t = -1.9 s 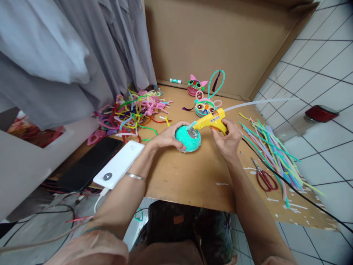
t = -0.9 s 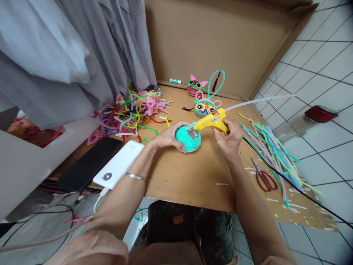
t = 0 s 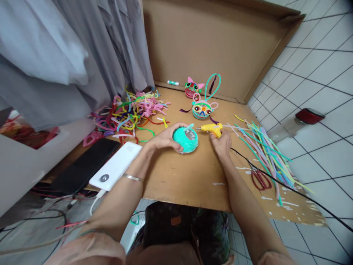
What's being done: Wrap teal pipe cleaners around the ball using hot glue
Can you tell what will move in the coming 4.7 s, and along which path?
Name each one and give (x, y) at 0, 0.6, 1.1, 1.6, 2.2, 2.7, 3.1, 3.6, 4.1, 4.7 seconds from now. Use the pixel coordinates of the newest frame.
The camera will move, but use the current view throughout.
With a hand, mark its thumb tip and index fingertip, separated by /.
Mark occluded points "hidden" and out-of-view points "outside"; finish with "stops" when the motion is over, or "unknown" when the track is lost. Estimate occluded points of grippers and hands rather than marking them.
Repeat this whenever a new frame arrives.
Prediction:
ball wrapped in teal pipe cleaners: (186, 140) (182, 133) (185, 134) (185, 136) stops
yellow hot glue gun: (213, 129) (217, 137) stops
teal pipe cleaner: (189, 127) (191, 116) (206, 121) (206, 126) (205, 128) (203, 129) stops
left hand: (183, 151)/(189, 129) (185, 142)/(184, 124) (185, 143)/(185, 124) (184, 145)/(186, 125) (185, 144)/(185, 125) (184, 138)/(185, 126) (184, 130)/(185, 126) (183, 125)/(184, 125) stops
right hand: (212, 132)/(217, 132) (188, 128)/(193, 117) (196, 123)/(196, 125) (196, 128)/(198, 130) (193, 131)/(195, 132) (191, 133)/(193, 134) stops

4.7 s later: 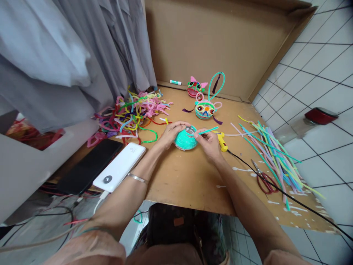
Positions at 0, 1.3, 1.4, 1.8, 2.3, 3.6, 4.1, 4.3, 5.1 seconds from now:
left hand: (186, 128)/(189, 128) (184, 130)/(190, 126) (184, 130)/(190, 126) (185, 130)/(190, 126) (189, 138)/(191, 126) (185, 122)/(190, 126) (184, 127)/(189, 125) stops

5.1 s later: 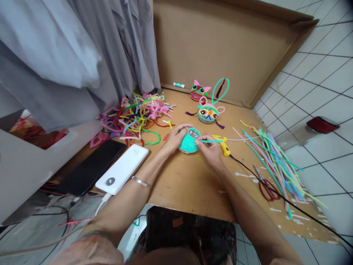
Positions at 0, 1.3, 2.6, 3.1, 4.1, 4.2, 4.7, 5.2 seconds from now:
teal pipe cleaner: (208, 141) (203, 150) (207, 150) (205, 150) (205, 143) (205, 143) (210, 135) (210, 136)
right hand: (196, 141)/(197, 143) (202, 139)/(199, 134) (208, 126)/(209, 132) (202, 133)/(195, 131) (197, 140)/(197, 133) (195, 141)/(196, 135) (197, 136)/(198, 137) (196, 137)/(197, 139)

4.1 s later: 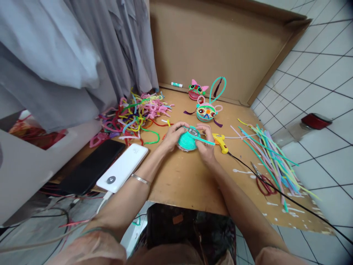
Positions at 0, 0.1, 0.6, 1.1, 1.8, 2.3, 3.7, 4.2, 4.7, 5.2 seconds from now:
teal pipe cleaner: (204, 141) (204, 141) (208, 132) (208, 134) (211, 135) (210, 134) (202, 133) (197, 133) (196, 135) (208, 134)
left hand: (186, 132)/(188, 129) (186, 131)/(188, 129) (187, 131)/(187, 129) (186, 131)/(188, 129) (188, 138)/(193, 129) (188, 138)/(192, 126) (194, 142)/(190, 128) (193, 143)/(186, 125) (190, 147)/(190, 129) (192, 149)/(191, 129)
right hand: (196, 138)/(195, 131) (193, 138)/(194, 133) (196, 134)/(196, 135) (195, 134)/(196, 136) (197, 133)/(197, 135) (196, 133)/(197, 135) (194, 135)/(195, 133) (201, 132)/(201, 130) (192, 137)/(194, 129) (198, 132)/(198, 136)

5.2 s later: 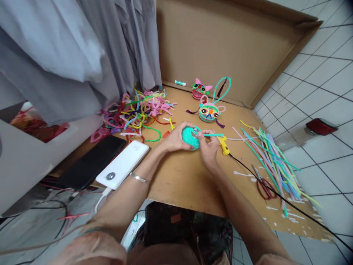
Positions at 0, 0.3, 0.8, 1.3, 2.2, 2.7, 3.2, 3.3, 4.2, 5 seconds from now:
teal pipe cleaner: (210, 135) (208, 137) (205, 140) (204, 141) (204, 134) (205, 134) (201, 134) (201, 134) (197, 130) (206, 130)
left hand: (193, 149)/(193, 129) (193, 149)/(193, 129) (192, 149)/(193, 129) (189, 136)/(192, 129) (189, 136)/(191, 128) (188, 137)/(191, 129) (188, 137)/(192, 129) (188, 137)/(192, 129) (188, 138)/(192, 130) (194, 150)/(193, 128)
right hand: (200, 133)/(200, 136) (196, 135)/(196, 139) (193, 136)/(192, 140) (192, 137)/(191, 139) (205, 129)/(202, 138) (203, 129)/(205, 140) (202, 131)/(201, 138) (202, 131)/(200, 137) (200, 132)/(196, 129) (220, 128)/(208, 130)

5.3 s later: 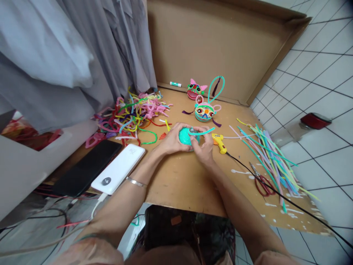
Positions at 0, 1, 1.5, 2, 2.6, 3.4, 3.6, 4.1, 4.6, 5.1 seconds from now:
ball wrapped in teal pipe cleaners: (186, 137) (182, 132) (180, 131) (187, 135) (190, 139) stops
yellow hot glue gun: (218, 141) (218, 141) (218, 138) (218, 120) (218, 123) (217, 124) (217, 125) (215, 125) stops
teal pipe cleaner: (203, 133) (187, 114) (182, 111) (193, 115) (200, 120) (202, 122) stops
left hand: (191, 148)/(190, 129) (189, 135)/(178, 122) (187, 133)/(175, 122) (192, 139)/(184, 124) (193, 145)/(189, 127) (193, 146)/(190, 129) stops
right hand: (192, 137)/(193, 131) (221, 125)/(221, 127) (211, 140)/(219, 140) (214, 126)/(220, 121) (212, 126)/(217, 121) stops

